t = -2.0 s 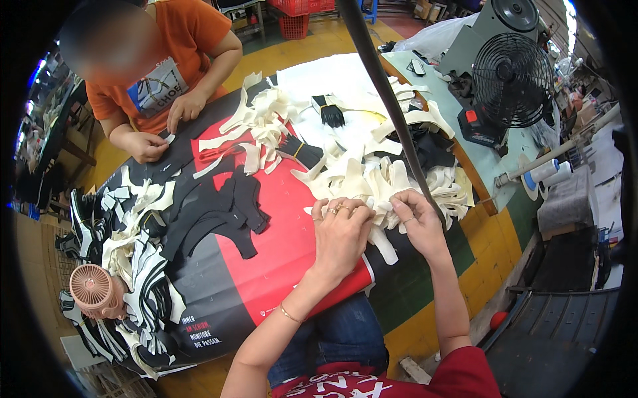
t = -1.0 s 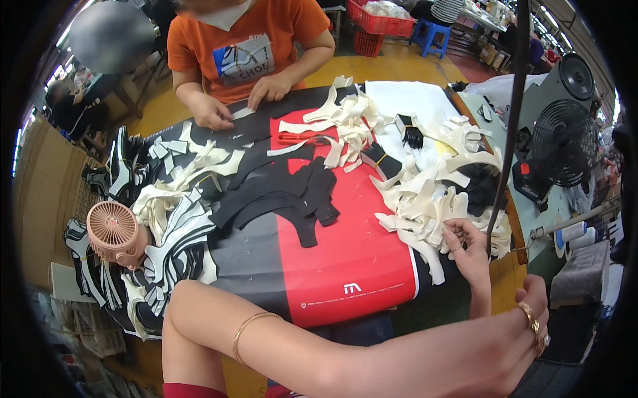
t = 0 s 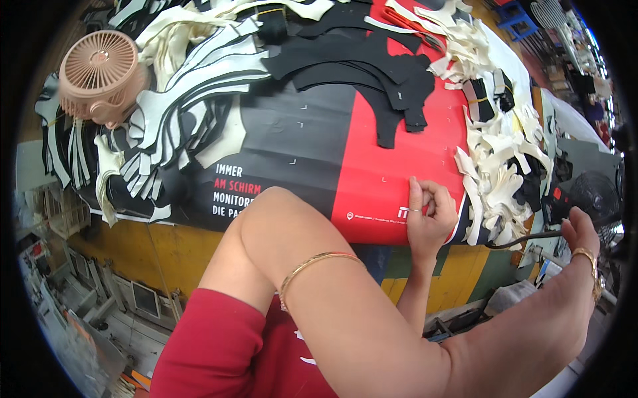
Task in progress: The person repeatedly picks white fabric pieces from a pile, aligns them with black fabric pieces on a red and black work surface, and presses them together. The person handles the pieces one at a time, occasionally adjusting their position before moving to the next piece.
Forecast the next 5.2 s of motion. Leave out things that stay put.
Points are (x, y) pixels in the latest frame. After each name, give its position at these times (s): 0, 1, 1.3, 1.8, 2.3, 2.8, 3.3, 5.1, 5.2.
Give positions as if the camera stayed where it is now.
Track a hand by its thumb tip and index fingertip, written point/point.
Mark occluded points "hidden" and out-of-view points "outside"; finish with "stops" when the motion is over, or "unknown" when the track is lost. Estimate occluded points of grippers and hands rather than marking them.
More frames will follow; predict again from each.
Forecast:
black Y-shaped fabric piece: (359, 52) (339, 41) (360, 19) (530, 86) (363, 161) stops
white Y-shaped fabric piece: hidden hidden hidden hidden hidden hidden (489, 182) (501, 190) (500, 190)
left hand: (486, 306)/(513, 290) (531, 289)/(557, 266) (528, 279)/(554, 254) (531, 325)/(558, 301) (503, 347)/(531, 323) (425, 278)/(455, 248) (483, 187)/(491, 174) (500, 191)/(501, 184) (498, 189)/(499, 183)
right hand: (413, 182)/(419, 186) (346, 25)/(340, 13) (383, 16)/(382, 3) (553, 94)/(556, 80) (355, 233)/(377, 209) (508, 206)/(516, 198) (490, 184)/(502, 178) (504, 194)/(510, 190) (499, 198)/(499, 196)

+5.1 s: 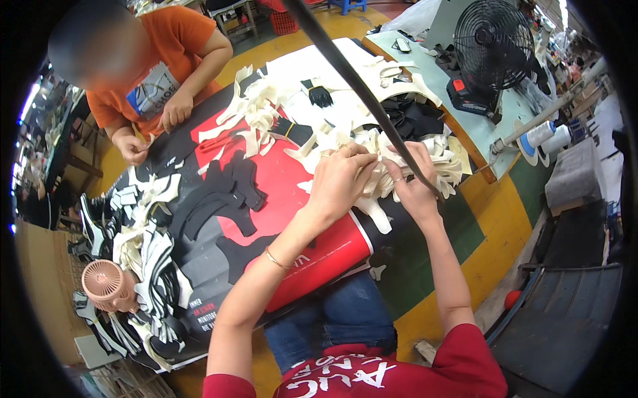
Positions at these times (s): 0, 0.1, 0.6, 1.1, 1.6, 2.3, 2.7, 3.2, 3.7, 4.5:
white Y-shaped fabric piece: (380, 161) (380, 161) (380, 167) (379, 167) (507, 125) (274, 270) (258, 259) (254, 258) (255, 258) (252, 250)
left hand: (374, 165)/(375, 158) (373, 165)/(373, 159) (373, 166)/(374, 160) (372, 164)/(372, 160) (352, 151)/(350, 146) (265, 284)/(253, 271) (266, 300)/(250, 284) (268, 300)/(252, 284) (267, 298)/(248, 282) (269, 299)/(251, 279)
right hand: (387, 160)/(389, 151) (387, 168)/(390, 164) (383, 168)/(380, 163) (384, 166)/(380, 163) (525, 135)/(508, 106) (273, 278)/(264, 254) (255, 263)/(252, 254) (253, 258)/(249, 253) (260, 254)/(248, 253) (251, 255)/(242, 227)

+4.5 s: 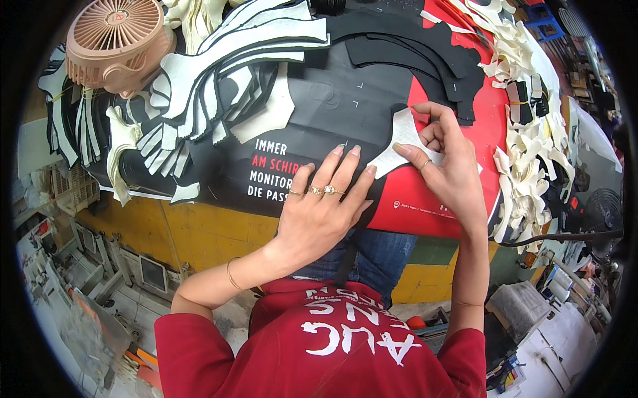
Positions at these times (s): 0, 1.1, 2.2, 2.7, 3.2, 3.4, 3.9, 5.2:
black Y-shaped fabric piece: (385, 145) (392, 169) (384, 180) (398, 165) (379, 179) (391, 160) (383, 178) (371, 163)
white Y-shaped fabric piece: (404, 144) (395, 156) (392, 170) (394, 171) (384, 168) (387, 168) (389, 168) (363, 171)
left hand: (355, 201)/(369, 170) (366, 176)/(384, 131) (360, 225)/(378, 168) (373, 234)/(386, 175) (368, 251)/(386, 177) (371, 256)/(388, 167) (361, 245)/(395, 169) (400, 241)/(426, 189)
right hand: (400, 149)/(415, 112) (425, 168)/(444, 163) (427, 190)/(434, 188) (426, 190)/(429, 192) (430, 192)/(434, 192) (429, 191)/(435, 193) (428, 187)/(440, 188) (435, 207)/(454, 188)

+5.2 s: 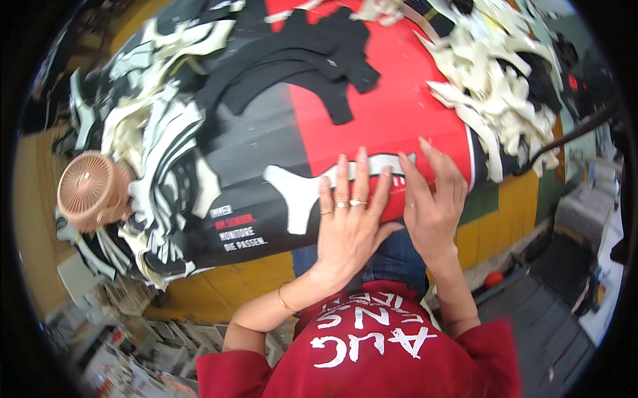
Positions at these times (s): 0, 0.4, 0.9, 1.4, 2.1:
black Y-shaped fabric piece: (321, 174) (311, 171) (286, 237) (173, 136) (173, 136)
white Y-shaped fabric piece: (315, 186) (305, 183) (289, 227) (164, 132) (164, 132)
left hand: (395, 228)/(385, 169) (387, 220)/(368, 160) (254, 237)/(266, 208) (258, 192)/(242, 164) (487, 145)/(492, 104)
right hand: (405, 181)/(410, 153) (387, 200)/(402, 154) (396, 209)/(407, 182) (487, 122)/(503, 103) (553, 90)/(545, 89)

